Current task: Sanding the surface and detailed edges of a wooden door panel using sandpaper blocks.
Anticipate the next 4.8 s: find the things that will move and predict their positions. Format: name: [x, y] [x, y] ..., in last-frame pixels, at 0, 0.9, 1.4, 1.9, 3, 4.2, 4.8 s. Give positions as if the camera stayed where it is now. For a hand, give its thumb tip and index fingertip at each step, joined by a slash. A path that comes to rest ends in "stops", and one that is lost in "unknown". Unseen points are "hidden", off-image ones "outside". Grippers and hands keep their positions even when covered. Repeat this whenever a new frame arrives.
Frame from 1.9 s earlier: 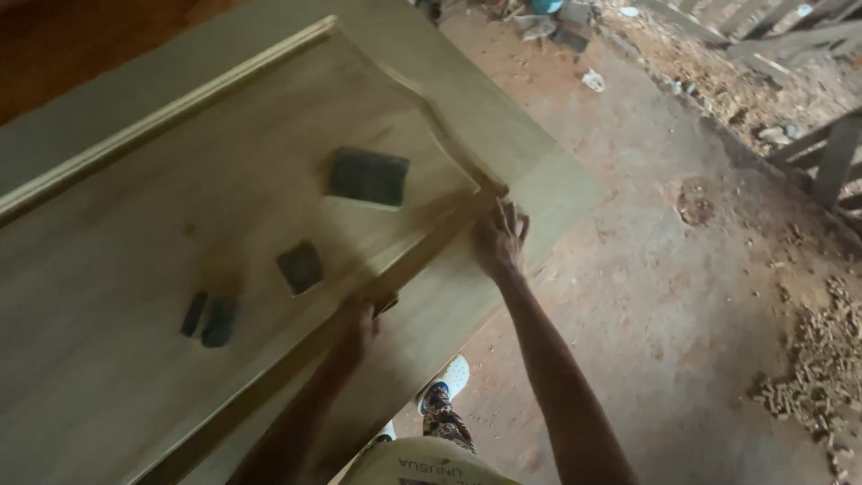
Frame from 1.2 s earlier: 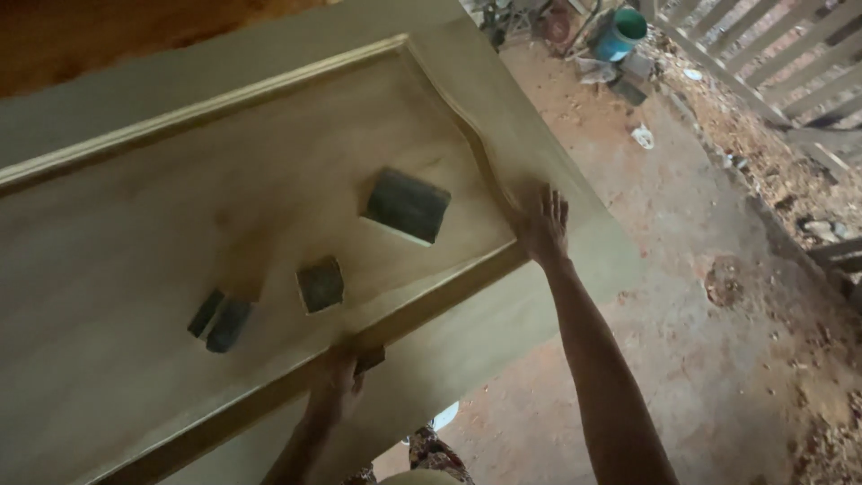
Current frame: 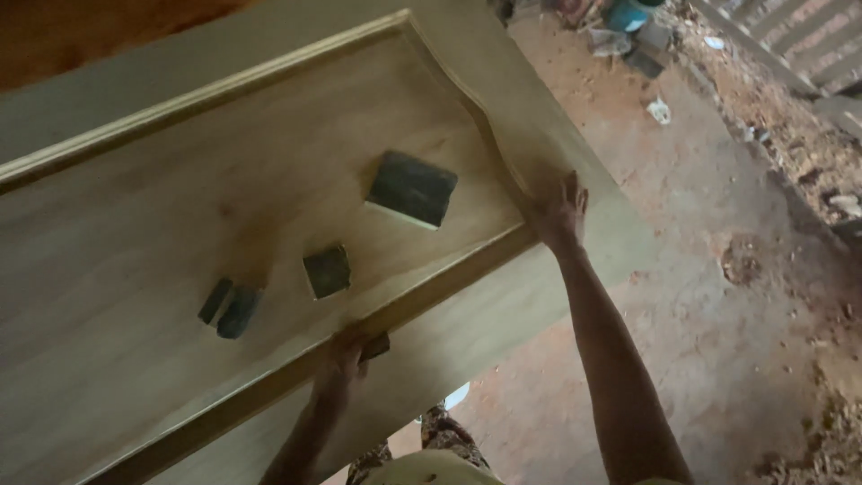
small folded dark sandpaper: [373, 348] [357, 337] [374, 332] [306, 372] [439, 290] [268, 376] [339, 335]
left hand: [372, 355]/[380, 331] [361, 345]/[360, 318] [360, 330]/[375, 313] [312, 387]/[298, 381] [442, 295]/[441, 296] [267, 379]/[269, 369] [331, 322]/[340, 327]
right hand: [525, 203]/[557, 174] [455, 287]/[457, 265] [439, 265]/[451, 251] [441, 253]/[464, 236] [515, 278]/[533, 265] [521, 266]/[543, 253] [517, 266]/[538, 253]

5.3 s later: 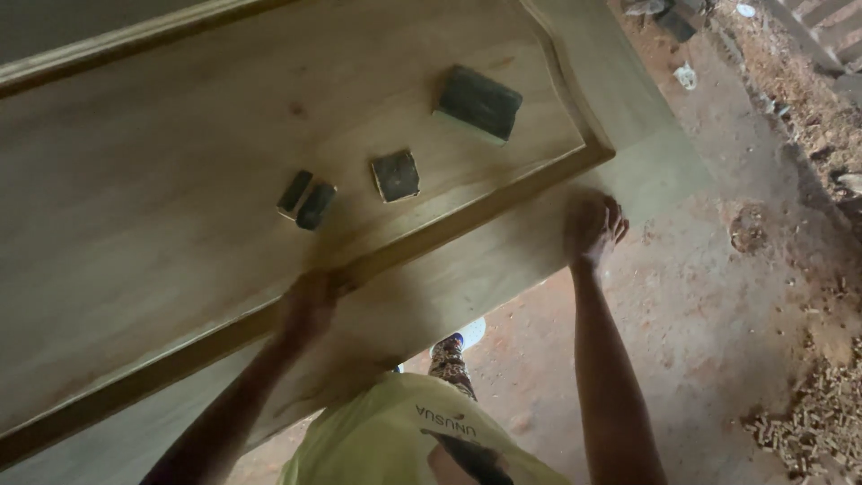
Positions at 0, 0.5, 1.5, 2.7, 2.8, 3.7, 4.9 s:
small folded dark sandpaper: [342, 286] [425, 246] [345, 288] [463, 230] [469, 229] [317, 295] [533, 190]
left hand: [355, 279]/[351, 287] [411, 240]/[415, 253] [341, 283]/[338, 284] [459, 228]/[464, 235] [471, 232]/[467, 228] [327, 296]/[317, 287] [528, 198]/[517, 195]
right hand: [568, 211]/[591, 200] [566, 211]/[590, 200] [484, 228]/[485, 225] [486, 230]/[486, 223] [487, 226]/[489, 220] [503, 228]/[504, 210] [519, 238]/[536, 210]

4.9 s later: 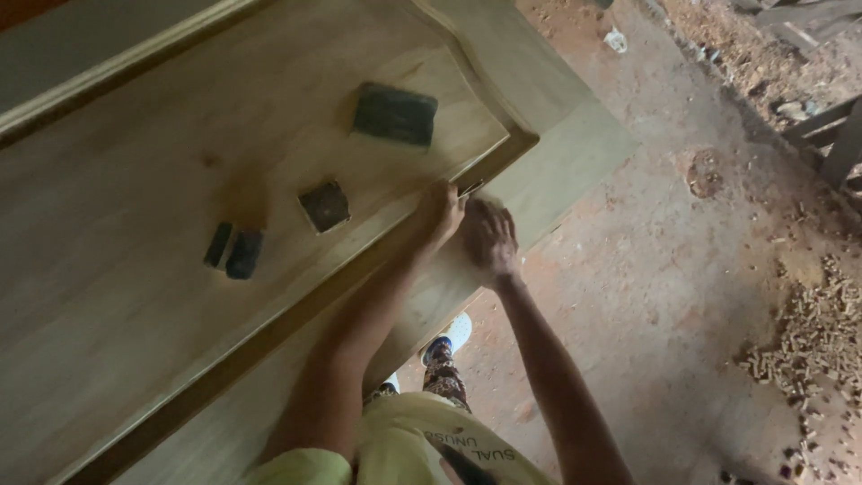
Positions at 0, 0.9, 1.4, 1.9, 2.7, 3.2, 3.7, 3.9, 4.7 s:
small folded dark sandpaper: [467, 191] [310, 322] [392, 270] [485, 197] [373, 291] [247, 383] [349, 309] [404, 273] [525, 166]
left hand: [465, 200]/[453, 199] [323, 317]/[314, 321] [398, 289]/[393, 277] [472, 199]/[474, 191] [358, 293]/[366, 284] [242, 397]/[247, 369] [343, 300]/[345, 297] [406, 283]/[406, 284] [513, 161]/[521, 154]
right hand: [459, 244]/[469, 214] [464, 256]/[466, 213] [466, 247]/[468, 218] [475, 248]/[505, 197] [480, 237]/[480, 199] [401, 257]/[398, 246] [409, 253]/[404, 242] [443, 231]/[442, 223] [495, 230]/[514, 193]

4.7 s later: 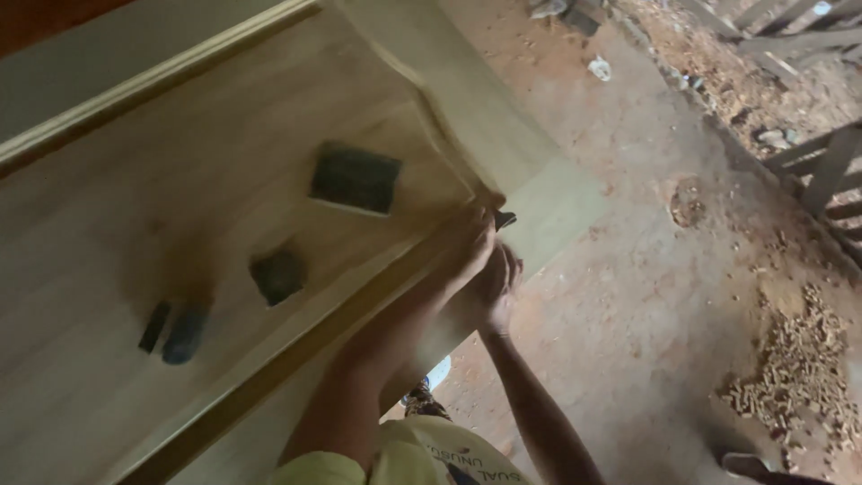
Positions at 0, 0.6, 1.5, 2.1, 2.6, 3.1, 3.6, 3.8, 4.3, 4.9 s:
small folded dark sandpaper: [502, 220] [462, 249] [418, 293] [514, 216] [509, 220] [503, 224] [506, 217] [505, 217] [505, 219] [487, 225]
left hand: [490, 214]/[498, 206] [453, 254]/[451, 250] [409, 306]/[407, 297] [502, 232]/[505, 214] [497, 226]/[498, 211] [491, 227]/[496, 218] [503, 235]/[499, 212] [489, 240]/[498, 210] [492, 238]/[496, 219] [482, 230]/[485, 220]
right hand: [475, 280]/[493, 243] [492, 275]/[508, 241] [507, 220]/[505, 198] [565, 221]/[568, 196] [558, 217]/[559, 196] [558, 221]/[557, 197] [556, 223]/[556, 196] [556, 220]/[556, 195] [547, 229]/[547, 203] [442, 308]/[473, 277]

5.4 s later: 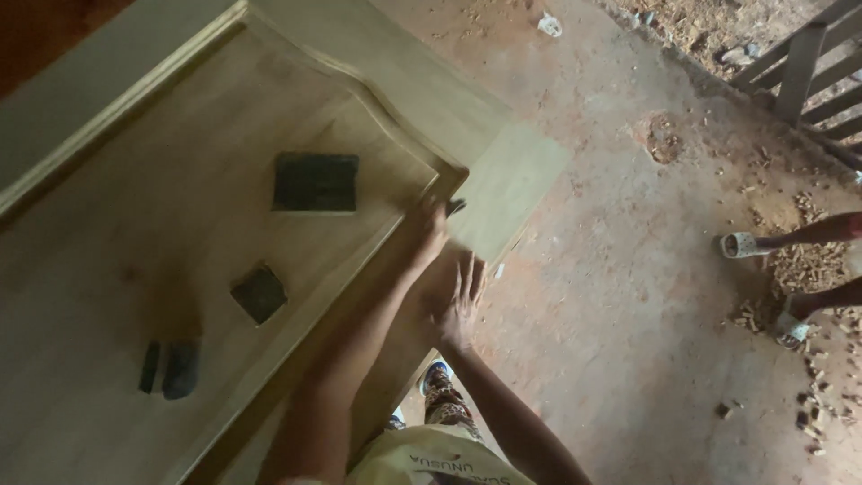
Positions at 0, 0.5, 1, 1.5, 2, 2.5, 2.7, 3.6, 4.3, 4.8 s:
small folded dark sandpaper: [453, 207] [453, 206] [356, 325] [317, 365] [408, 243] [421, 234] [378, 294] [436, 213] [440, 210] [382, 278]
left hand: [449, 215]/[447, 210] [454, 206]/[452, 200] [353, 344]/[347, 329] [323, 378]/[322, 369] [411, 247]/[400, 246] [415, 252]/[410, 245] [373, 310]/[366, 303] [428, 226]/[426, 212] [431, 223]/[429, 212] [373, 292]/[371, 288]

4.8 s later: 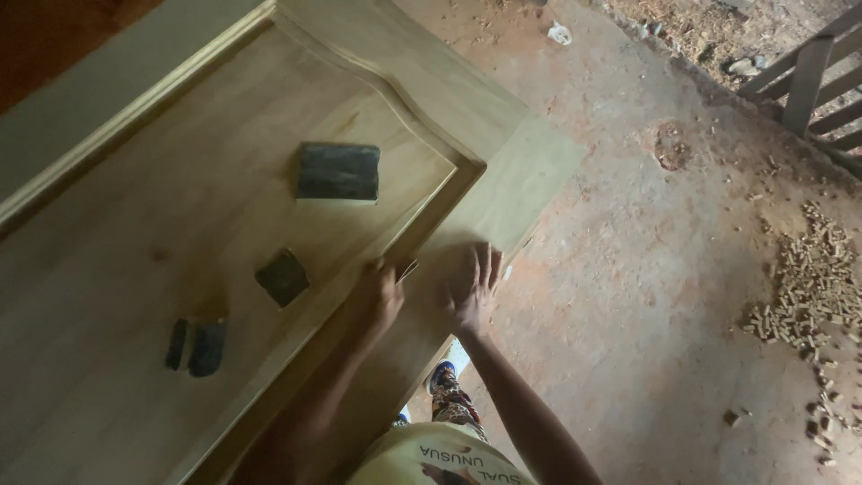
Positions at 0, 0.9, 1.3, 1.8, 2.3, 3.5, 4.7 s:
small folded dark sandpaper: [404, 271] [430, 239] [331, 359] [282, 432] [385, 316] [354, 344] [338, 382]
left hand: [395, 284]/[394, 280] [420, 249]/[420, 240] [335, 359]/[326, 353] [281, 440]/[285, 417] [389, 324]/[383, 320] [354, 362]/[344, 342] [331, 399]/[325, 397]
right hand: [438, 286]/[467, 245] [437, 291]/[466, 241] [414, 288]/[429, 253] [394, 315]/[387, 302] [391, 311]/[389, 298] [358, 353]/[352, 341] [427, 344]/[422, 320]

